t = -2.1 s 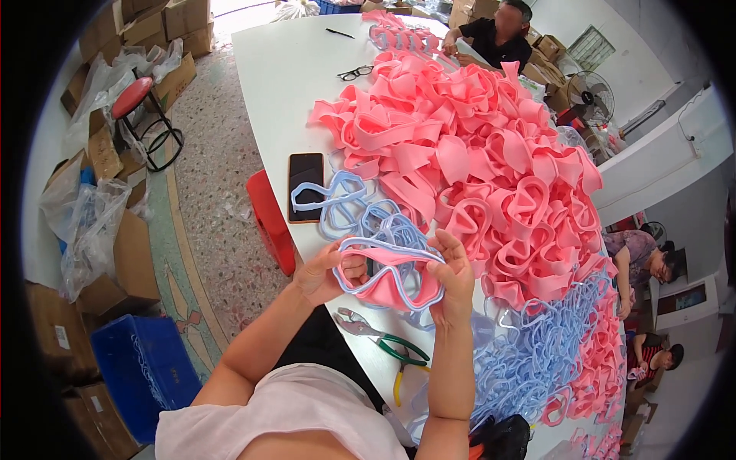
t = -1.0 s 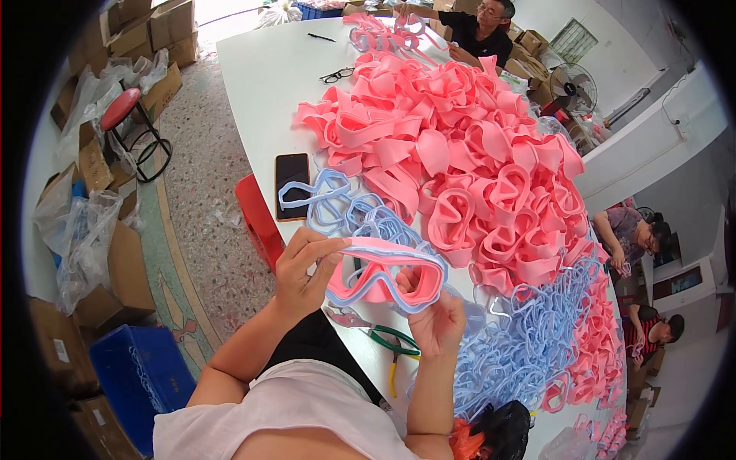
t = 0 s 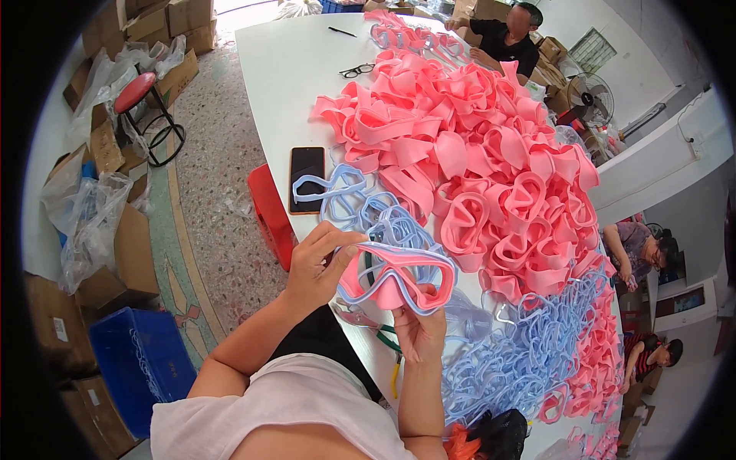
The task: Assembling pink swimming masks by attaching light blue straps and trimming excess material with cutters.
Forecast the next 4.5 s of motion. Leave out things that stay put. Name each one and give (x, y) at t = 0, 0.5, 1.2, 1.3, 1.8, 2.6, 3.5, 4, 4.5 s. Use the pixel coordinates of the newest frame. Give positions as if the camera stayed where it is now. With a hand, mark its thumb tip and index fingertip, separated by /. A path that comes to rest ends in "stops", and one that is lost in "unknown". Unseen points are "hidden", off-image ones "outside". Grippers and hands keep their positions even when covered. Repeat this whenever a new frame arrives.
pink swimming mask skirt: (393, 279) (398, 288) (403, 287) (403, 286) (394, 286) (397, 307) (399, 303) (386, 284) (384, 291)
light blue inner mask frame: (393, 270) (398, 279) (402, 278) (402, 278) (394, 273) (395, 295) (403, 293) (390, 273) (387, 281)
clear mask lens: hidden hidden hidden hidden hidden hidden hidden (476, 324) (496, 302)
left hand: (355, 247)/(360, 235) (362, 254)/(368, 244) (367, 257)/(371, 247) (367, 257)/(372, 246) (358, 257)/(364, 246) (374, 292)/(385, 267) (382, 334)/(386, 262) (367, 302)/(357, 234) (372, 313)/(364, 247)
right hand: (415, 303)/(417, 284) (406, 323)/(400, 272) (371, 307)/(383, 279) (374, 310)/(383, 279) (416, 329)/(420, 283) (412, 296)/(420, 282) (453, 300)/(450, 282) (473, 339)/(480, 325) (484, 318)/(491, 301)

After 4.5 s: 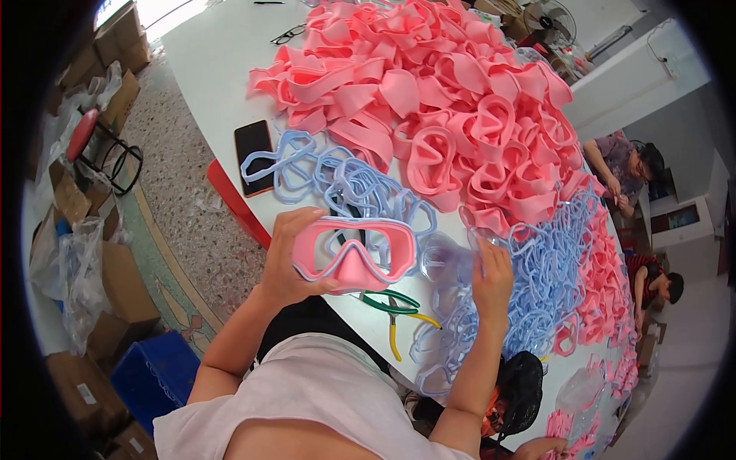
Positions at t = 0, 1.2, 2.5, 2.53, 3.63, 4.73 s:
pink swimming mask skirt: (352, 255) (380, 270) (376, 252) (374, 252) (378, 258) (367, 261)
light blue inner mask frame: (352, 244) (375, 260) (380, 249) (379, 249) (384, 252) (368, 253)
clear mask lens: (482, 239) (351, 272) (362, 232) (361, 232) (367, 233) (339, 247)
left hand: (345, 281)/(318, 212) (379, 304)/(356, 273) (349, 273)/(341, 209) (349, 268)/(350, 213) (335, 241)/(334, 188) (339, 295)/(361, 243)
right hand: (473, 259)/(476, 240) (399, 288)/(389, 254) (401, 253)/(406, 242) (400, 252)/(405, 242) (409, 266)/(416, 248) (409, 269)/(415, 238)

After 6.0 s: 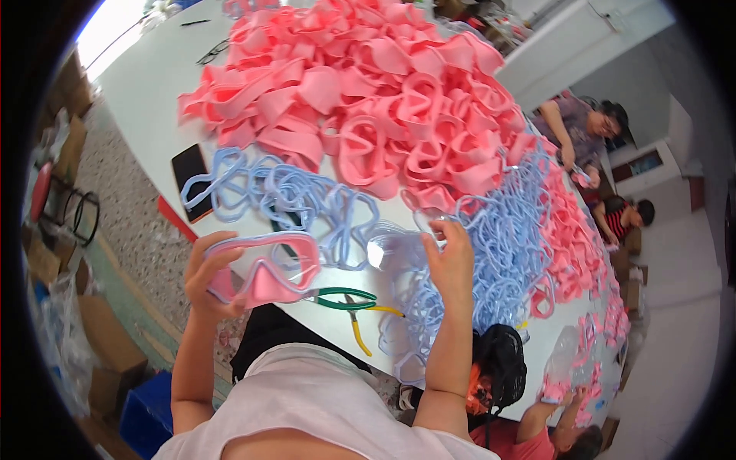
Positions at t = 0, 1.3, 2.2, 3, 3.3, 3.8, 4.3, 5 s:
pink swimming mask skirt: (262, 271) (280, 276) (307, 296) (307, 282) (304, 282) (301, 274) (303, 266) (294, 253)
light blue inner mask frame: (262, 261) (278, 264) (307, 295) hidden hidden hidden hidden hidden
clear mask lens: (235, 264) (253, 274) hidden hidden hidden hidden hidden hidden
clear mask lens: (432, 224) (321, 273) hidden hidden hidden hidden hidden hidden
light blue outer mask frame: hidden (506, 179) (311, 308) (306, 289) (303, 292) (302, 281) (300, 264) (294, 253)
left hand: (254, 299)/(242, 252) (267, 293)/(251, 249) (312, 336)/(286, 310) (302, 297)/(300, 275) (297, 306)/(292, 283) (295, 297)/(288, 273) (300, 273)/(296, 256) (292, 249)/(283, 240)
right hand: (425, 238)/(435, 226) (503, 197)/(506, 189) (331, 299)/(320, 274) (323, 296)/(315, 273) (320, 300)/(314, 282) (317, 284)/(307, 265) (317, 266)/(306, 249) (314, 242)/(310, 219)

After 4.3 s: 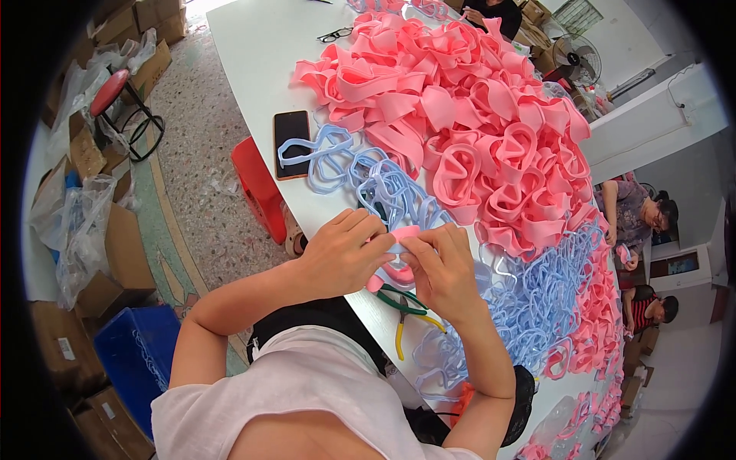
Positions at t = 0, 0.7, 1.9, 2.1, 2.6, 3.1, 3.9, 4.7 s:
pink swimming mask skirt: (393, 253) (393, 239) (391, 251) (394, 253) (395, 255) (397, 256) (391, 243) (406, 233)
left hand: (385, 259)/(392, 242) (389, 235)/(387, 224) (397, 260)/(395, 227) (395, 259)/(394, 229) (398, 250)/(395, 222) (385, 227)/(382, 211) (376, 224)/(375, 207) (388, 256)/(396, 234)
right hand: (405, 258)/(406, 239) (416, 235)/(422, 214) (400, 261)/(402, 236) (400, 262)/(402, 240) (399, 254)/(403, 234) (421, 249)/(433, 212) (417, 249)/(430, 225) (397, 255)/(403, 240)

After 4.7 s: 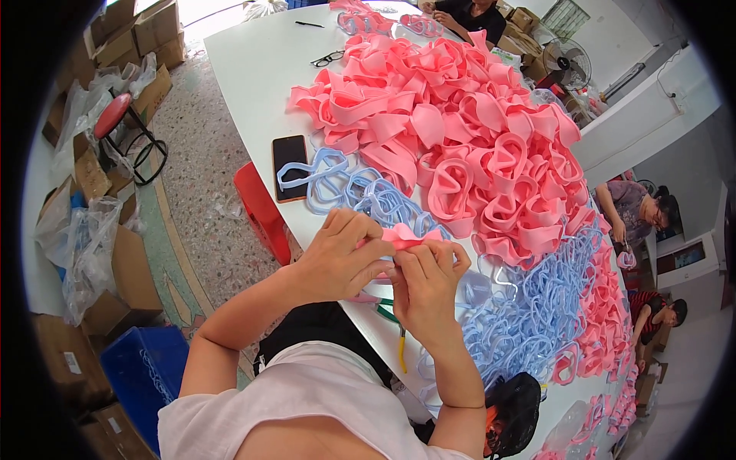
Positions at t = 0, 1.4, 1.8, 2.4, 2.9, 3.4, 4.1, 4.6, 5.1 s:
pink swimming mask skirt: (400, 247) (397, 233) (394, 221) (391, 222) (388, 230) (345, 207) (301, 210) (315, 224) (315, 215)
light blue outer mask frame: (389, 264) (403, 253) (404, 244) (400, 242) (394, 246) (352, 212) (306, 214) (324, 235) (323, 220)
green-handled pliers: (383, 306) (383, 306) (383, 306) (383, 306) (383, 306) (383, 306) (384, 291) (379, 235) (372, 216)
left hand: (384, 269)/(389, 248) (387, 259)/(391, 241) (394, 247)/(395, 232) (386, 249)/(388, 233) (381, 252)/(382, 239) (341, 222)/(332, 212) (297, 223)/(288, 214) (315, 245)/(308, 230) (315, 231)/(305, 221)
right hand: (393, 269)/(397, 254) (417, 262)/(420, 246) (408, 251)/(411, 236) (421, 257)/(429, 235) (409, 259)/(419, 245) (389, 292)/(398, 266) (417, 312)/(416, 296) (437, 234)/(433, 212) (428, 217)/(432, 213)

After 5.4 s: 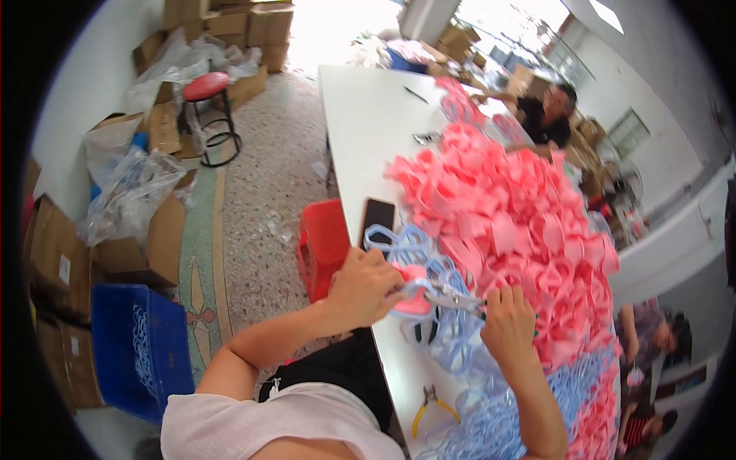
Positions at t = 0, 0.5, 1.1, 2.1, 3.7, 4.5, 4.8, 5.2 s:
pink swimming mask skirt: (405, 287) (402, 249) (405, 249) (409, 250) (425, 301) (429, 303) (392, 264) (396, 310)
light blue outer mask frame: (408, 291) (405, 250) (408, 253) (411, 254) (422, 304) (425, 303) (386, 263) (387, 308)
green-handled pliers: (469, 304) (458, 293) (452, 294) (461, 301) (498, 312) (478, 317) (437, 359) (424, 366)
left hand: (402, 298)/(397, 288) (397, 250)/(386, 244) (401, 256)/(387, 250) (407, 260)/(392, 253) (419, 295)/(428, 283) (424, 285)/(428, 278) (385, 244)/(387, 239) (397, 281)/(402, 275)
right hand: (492, 308)/(494, 302) (465, 319)/(469, 293) (457, 319)/(466, 299) (463, 325)/(474, 309) (512, 302)/(516, 291) (491, 328)/(492, 318) (445, 372)/(454, 362) (419, 370)/(434, 356)

